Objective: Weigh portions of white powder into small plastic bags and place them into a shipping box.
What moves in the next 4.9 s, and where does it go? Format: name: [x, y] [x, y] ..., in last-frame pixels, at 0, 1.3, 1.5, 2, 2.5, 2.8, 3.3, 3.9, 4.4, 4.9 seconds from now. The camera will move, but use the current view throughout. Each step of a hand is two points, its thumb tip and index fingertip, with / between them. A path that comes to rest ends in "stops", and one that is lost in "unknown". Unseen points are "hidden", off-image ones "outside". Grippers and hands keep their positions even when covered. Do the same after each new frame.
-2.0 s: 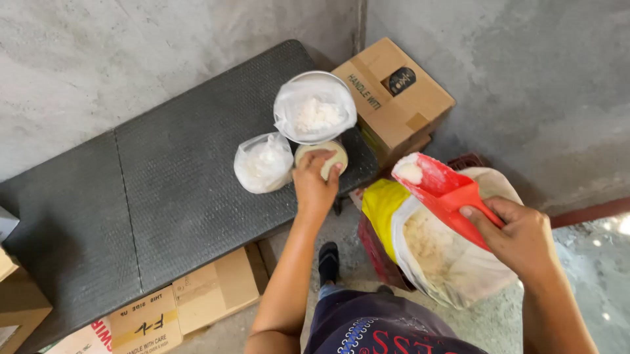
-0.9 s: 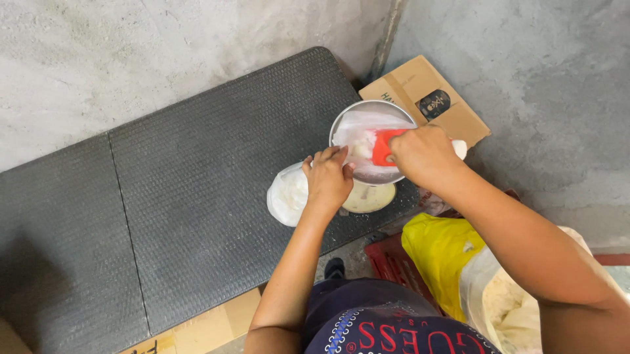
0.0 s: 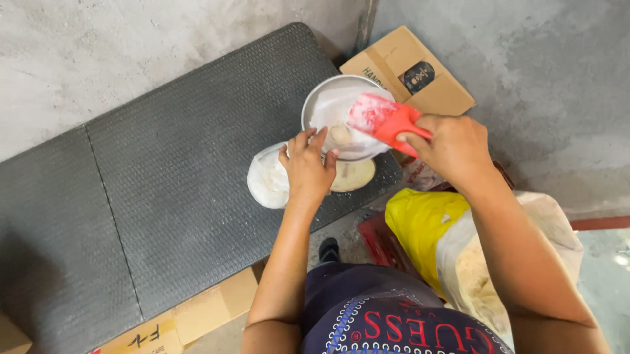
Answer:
red plastic scoop: [388, 122] [486, 252] [483, 241] [485, 239] [514, 264] [537, 255] [430, 162] [371, 113] [403, 143] [505, 213]
small plastic bag of white powder: [343, 126] [353, 114] [353, 114] [353, 114] [353, 114] [353, 114] [353, 114] [334, 119] [346, 114] [346, 114]
left hand: [335, 153]/[325, 130] [449, 241]/[452, 224] [449, 241]/[452, 225] [450, 242]/[452, 227] [451, 240]/[449, 225] [441, 225]/[441, 207] [366, 184]/[363, 166] [349, 170]/[347, 156] [369, 178]/[368, 156] [452, 230]/[454, 211]
right hand: [403, 138]/[419, 134] [499, 266]/[506, 271] [493, 253]/[500, 260] [493, 252]/[498, 259] [536, 286]/[539, 289] [571, 280]/[573, 276] [452, 171]/[466, 170] [368, 133]/[388, 129] [424, 152]/[438, 148] [538, 227]/[541, 226]

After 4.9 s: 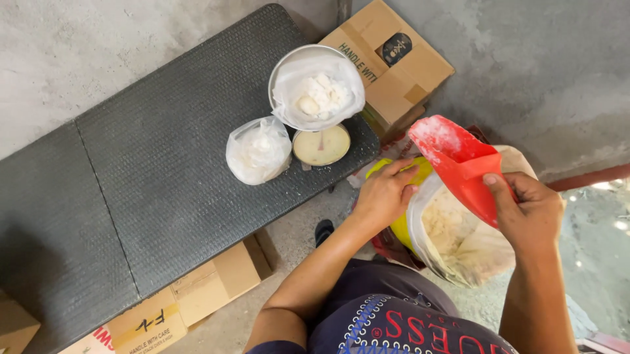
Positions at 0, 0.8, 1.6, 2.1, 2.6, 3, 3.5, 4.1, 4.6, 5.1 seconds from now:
red plastic scoop: [463, 167] [498, 211] [466, 200] [464, 200] [482, 211] [493, 204] [408, 140] [317, 81] [301, 94] [316, 84]
small plastic bag of white powder: [317, 93] [317, 93] [317, 93] [317, 93] [317, 93] [317, 93] [317, 93] [297, 93] [283, 86] [280, 89]
left hand: [414, 189]/[415, 170] [414, 203]/[415, 186] [420, 214]/[420, 194] [419, 213]/[419, 193] [417, 212]/[418, 191] [412, 199]/[411, 180] [328, 149]/[319, 124] [294, 122]/[283, 100] [285, 120]/[281, 101] [289, 127]/[277, 102]
right hand: [492, 177]/[496, 177] [507, 219]/[521, 226] [468, 209]/[480, 212] [469, 210]/[480, 212] [502, 224]/[508, 225] [520, 221]/[526, 218] [436, 148]/[444, 143] [318, 100]/[335, 93] [305, 103]/[319, 92] [321, 96]/[342, 91]

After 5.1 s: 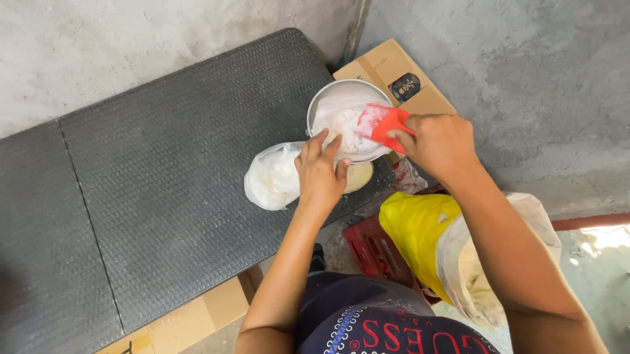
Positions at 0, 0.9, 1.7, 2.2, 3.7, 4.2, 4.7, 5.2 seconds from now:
red plastic scoop: [386, 126] [547, 256] [495, 258] [486, 249] [500, 207] [410, 133] [393, 123] [474, 179]
small plastic bag of white powder: [346, 126] [362, 122] stops
left hand: [346, 163]/[338, 137] [463, 253]/[464, 229] [456, 257]/[465, 234] [458, 259]/[465, 235] [438, 225]/[441, 207] [373, 188]/[373, 169] [369, 188]/[368, 166] [446, 227]/[444, 206]
right hand: [390, 138]/[411, 136] [583, 267]/[579, 273] [505, 265]/[511, 267] [493, 258]/[502, 264] [532, 219]/[534, 216] [419, 142]/[429, 135] [399, 138]/[413, 130] [498, 192]/[507, 189]

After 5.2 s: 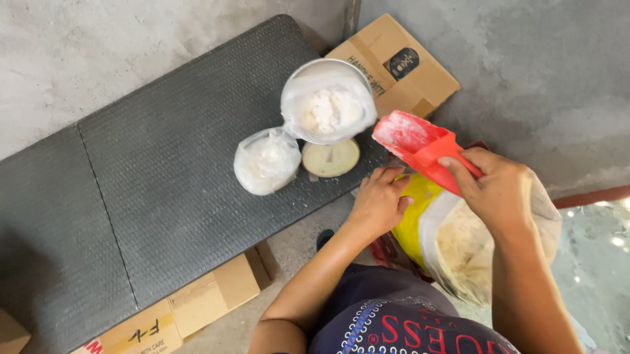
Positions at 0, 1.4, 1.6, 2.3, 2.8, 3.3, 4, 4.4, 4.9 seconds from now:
red plastic scoop: [423, 148] [484, 236] [474, 230] [464, 222] [482, 234] [508, 222] [325, 104] [348, 110] [478, 206]
left hand: [409, 201]/[407, 180] [425, 229]/[428, 206] [425, 231]/[430, 205] [427, 232]/[432, 208] [434, 231]/[435, 207] [404, 208]/[401, 185] [333, 168]/[326, 140] [358, 195]/[355, 165] [411, 238]/[407, 207]
right hand: [445, 160]/[458, 157] [490, 239]/[505, 240] [478, 234]/[494, 236] [472, 233]/[484, 235] [501, 248]/[508, 248] [543, 238]/[550, 231] [328, 115]/[346, 108] [358, 118]/[380, 116] [506, 220]/[507, 226]

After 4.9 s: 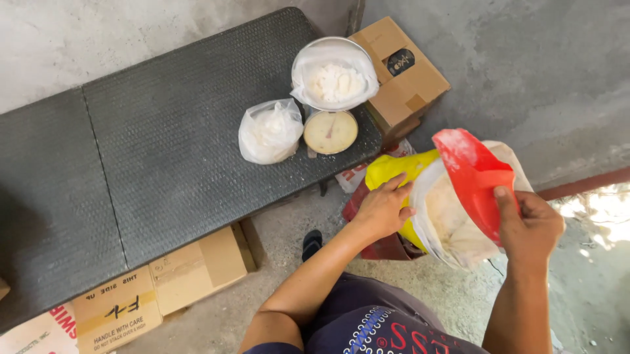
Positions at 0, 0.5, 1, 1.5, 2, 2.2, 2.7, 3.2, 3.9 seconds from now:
red plastic scoop: [476, 181] [467, 221] [439, 213] [439, 213] [439, 213] [439, 213] [439, 213] [439, 213] hidden
small plastic bag of white powder: [334, 80] [334, 80] [334, 80] [334, 88] [335, 93] [330, 85] [335, 73] [340, 88] [336, 95]
left hand: [413, 211]/[410, 184] [434, 253]/[430, 222] [392, 223]/[384, 194] [309, 121]/[302, 93] [301, 94]/[296, 74] [296, 63]/[290, 40] [332, 45]/outside [361, 97]/[334, 50] [352, 80]/[353, 73]
right hand: [501, 191]/[502, 199] [482, 234]/[498, 227] [429, 205]/[434, 190] [367, 105]/[370, 93] [378, 83]/[377, 80] [382, 46]/[383, 46] [325, 58]/[328, 30] [330, 36]/[332, 30] [347, 46]/[349, 38]

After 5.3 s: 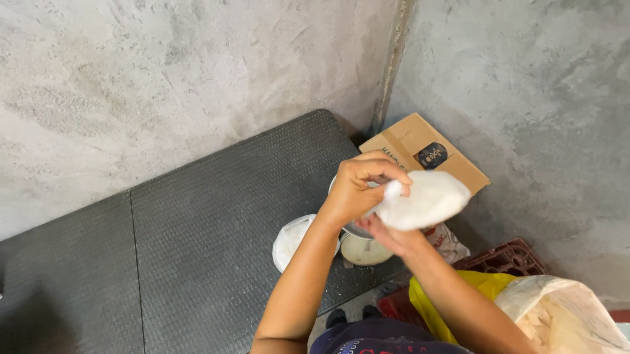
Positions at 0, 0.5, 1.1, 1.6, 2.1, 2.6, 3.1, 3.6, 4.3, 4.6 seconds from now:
small plastic bag of white powder: [423, 200] [381, 198] [376, 195] [374, 191] [371, 199] [372, 200] [376, 199] [383, 209] stops
left hand: [401, 188]/[406, 182] [373, 186]/[375, 178] [369, 188]/[370, 185] [368, 187]/[367, 183] [371, 186]/[369, 184] [373, 186]/[370, 183] [369, 193]/[366, 186] [357, 236]/[350, 214] outside/[438, 350] outside/[430, 336]
right hand: [377, 198]/[368, 191] [391, 177]/[389, 168] [374, 200]/[374, 188] [377, 190]/[379, 186] [379, 188]/[381, 184] [379, 184]/[379, 183] [388, 183]/[388, 183] [420, 234]/[424, 224] outside [512, 351]/[515, 340]

